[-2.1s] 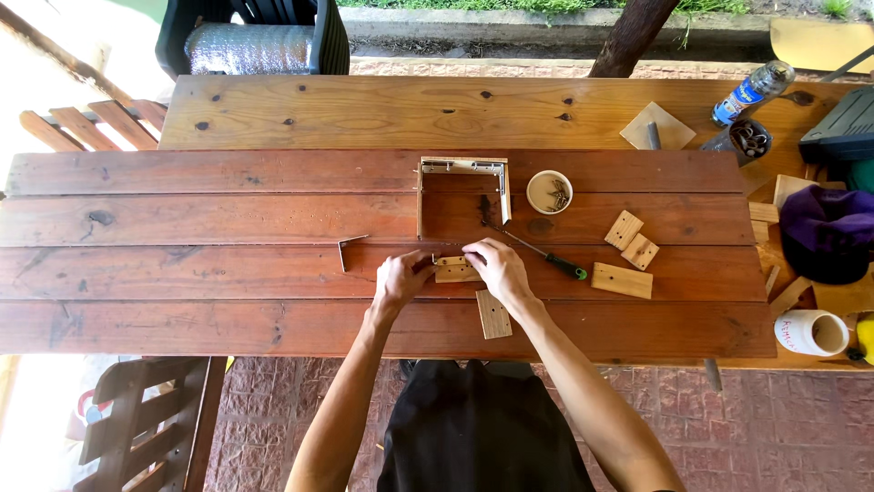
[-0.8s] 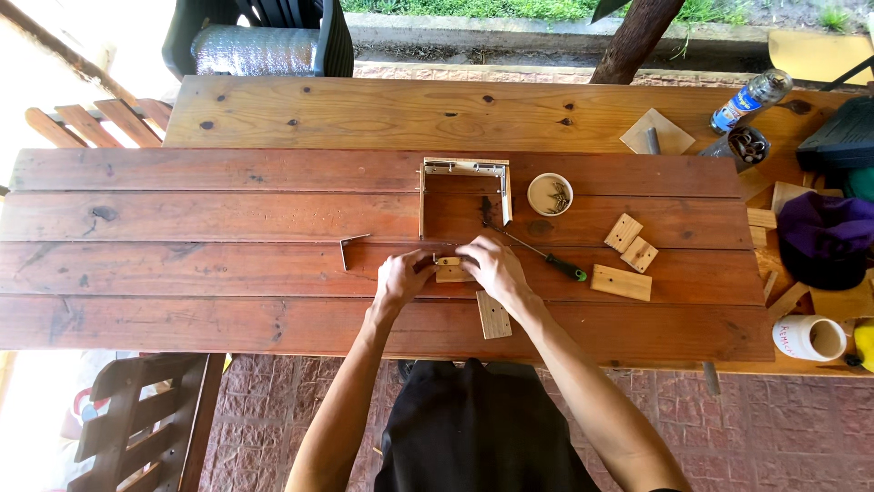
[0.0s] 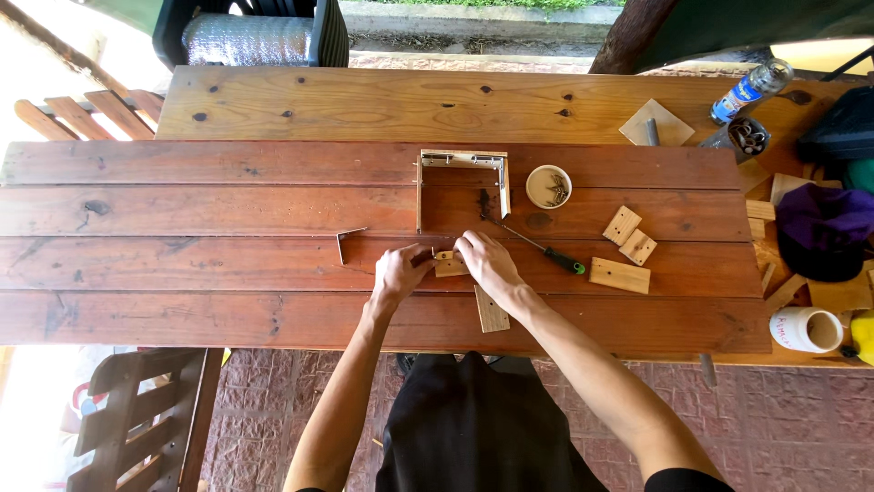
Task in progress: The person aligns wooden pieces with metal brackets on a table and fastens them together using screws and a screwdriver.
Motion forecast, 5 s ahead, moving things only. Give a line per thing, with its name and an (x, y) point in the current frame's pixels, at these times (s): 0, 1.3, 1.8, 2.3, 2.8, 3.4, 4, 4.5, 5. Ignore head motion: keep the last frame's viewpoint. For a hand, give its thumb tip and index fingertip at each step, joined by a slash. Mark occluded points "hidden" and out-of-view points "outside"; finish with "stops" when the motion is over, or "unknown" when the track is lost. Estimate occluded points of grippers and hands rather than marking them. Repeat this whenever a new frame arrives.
black and green screwdriver: (549, 251) (549, 251) (549, 251) (549, 251) (522, 236) (526, 241) (502, 239) (471, 243) (467, 244)
right hand: (460, 258)/(462, 252) (462, 256)/(463, 250) (457, 253)/(469, 259) (458, 255)/(465, 263) (522, 239)/(531, 234) (532, 251)/(526, 238) (518, 241)/(512, 245) (494, 238)/(493, 248) (481, 215)/(491, 229)

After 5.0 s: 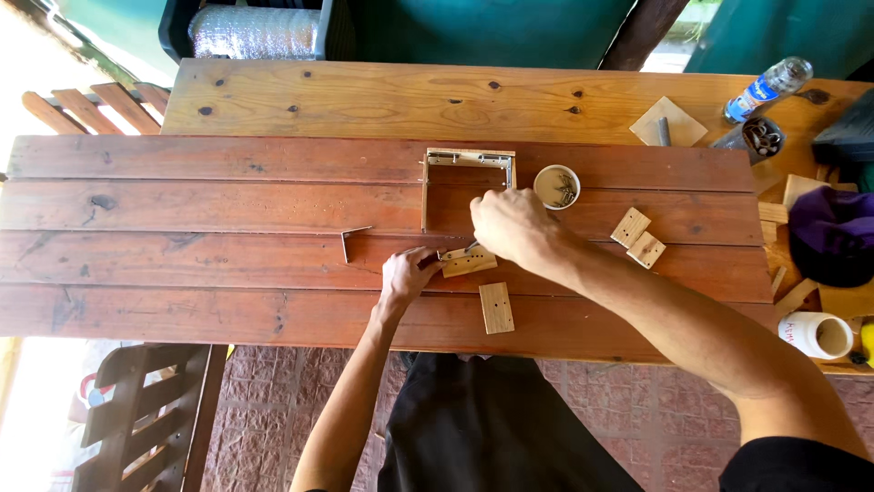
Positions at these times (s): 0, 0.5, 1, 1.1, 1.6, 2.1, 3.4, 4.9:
long drilled wooden piece: (467, 261) (460, 265) (456, 267) (454, 267) (450, 269) (461, 264) (464, 261) (470, 255)
black and green screwdriver: (472, 246) hidden hidden hidden hidden hidden hidden (558, 258)
right hand: (487, 217)/(497, 231) (469, 224)/(473, 235) (468, 232)/(469, 243) (467, 239)/(468, 247) (471, 247)/(472, 253) (477, 241)/(473, 243) (484, 227)/(485, 238) (558, 199)/(561, 196)

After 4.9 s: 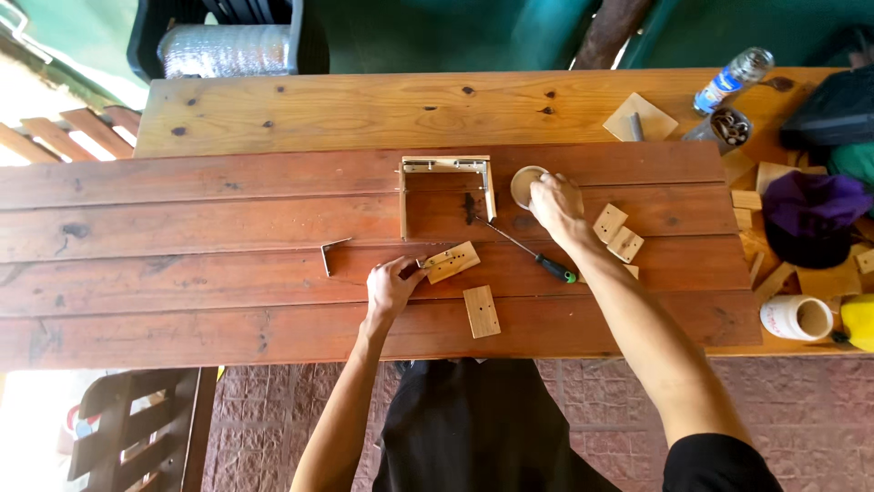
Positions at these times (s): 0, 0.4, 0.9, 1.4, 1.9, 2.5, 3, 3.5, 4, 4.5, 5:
short drilled wooden piece: (481, 312) (481, 312) (481, 312) (481, 312) (481, 313) (475, 295) (444, 307) (415, 289) (398, 267) (413, 264) (415, 266)
left hand: (427, 271)/(423, 257) (426, 270)/(423, 257) (429, 270)/(421, 262) (429, 270)/(419, 265) (428, 269)/(423, 247) (465, 324)/(446, 269) (447, 321)/(450, 299) (426, 308)/(418, 263) (413, 288)/(397, 247) (427, 286)/(411, 244) (429, 282)/(416, 246)
right hand: (536, 200)/(540, 197) (538, 194)/(544, 194) (537, 198)/(540, 195) (543, 200)/(541, 202) (482, 328)/(485, 284) (480, 329)/(478, 259) (462, 334)/(443, 274) (435, 288)/(439, 278) (458, 278)/(457, 232) (448, 259)/(446, 250) (455, 264)/(452, 258)

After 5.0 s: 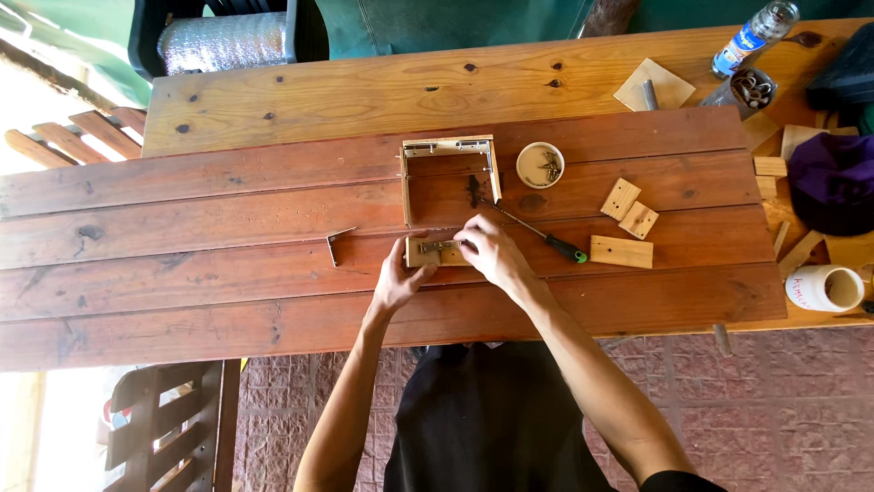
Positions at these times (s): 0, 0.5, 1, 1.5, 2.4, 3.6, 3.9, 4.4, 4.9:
long drilled wooden piece: (452, 253) (462, 222) (468, 229) (455, 229) (453, 227) stops
short drilled wooden piece: (422, 251) (453, 266) (456, 264) (459, 265) (464, 261) (460, 257) stops
metal corner bracket: (433, 246) (450, 237) stops
left hand: (436, 267)/(421, 232) (449, 270)/(440, 244) (445, 272)/(441, 259) (454, 287)/(448, 268) (468, 281)/(453, 264) (459, 282)/(451, 266) stops
right hand: (462, 248)/(458, 242) (458, 230)/(451, 197) (459, 236)/(462, 205) (452, 240)/(453, 227) (454, 230)/(450, 220) (453, 232)/(456, 225) (452, 232)/(456, 225) (491, 204)/(492, 196) (545, 164)/(541, 162)

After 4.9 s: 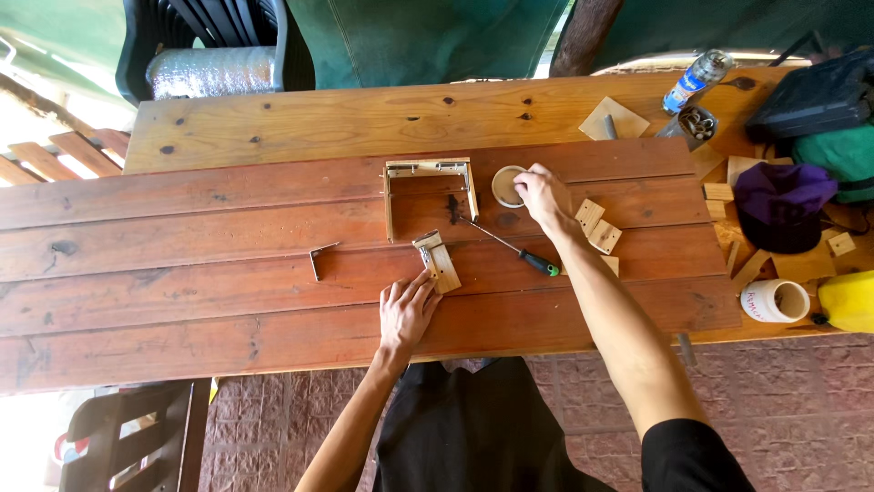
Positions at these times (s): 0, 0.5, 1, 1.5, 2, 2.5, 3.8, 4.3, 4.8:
left hand: (439, 295)/(433, 281) (439, 293)/(432, 281) (438, 293)/(432, 281) (435, 295)/(432, 286) (436, 297)/(432, 283) (431, 294)/(427, 282) (428, 265)/(425, 260) stops
right hand: (518, 186)/(514, 184) (503, 187)/(502, 187) (430, 260)/(430, 250) (429, 262)/(426, 250) (417, 263)/(427, 249) (417, 267)/(427, 253) (434, 262)/(429, 254) stops

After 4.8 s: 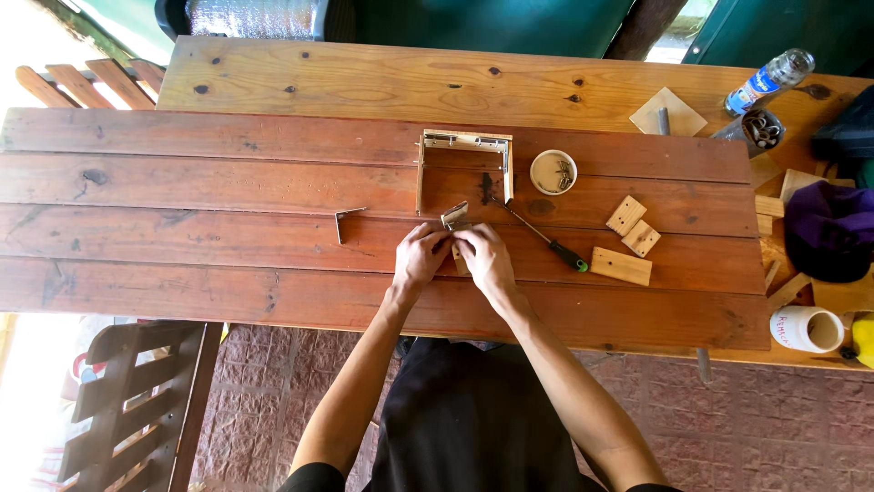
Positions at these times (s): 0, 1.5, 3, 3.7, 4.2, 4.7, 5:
black and green screwdriver: (553, 245) (516, 237) hidden hidden hidden hidden hidden
right hand: (460, 242)/(458, 233) (524, 245)/(518, 240) (455, 200)/(458, 207) (453, 203)/(452, 212) (455, 208)/(454, 215) (455, 212)/(450, 217) (456, 199)/(459, 208)

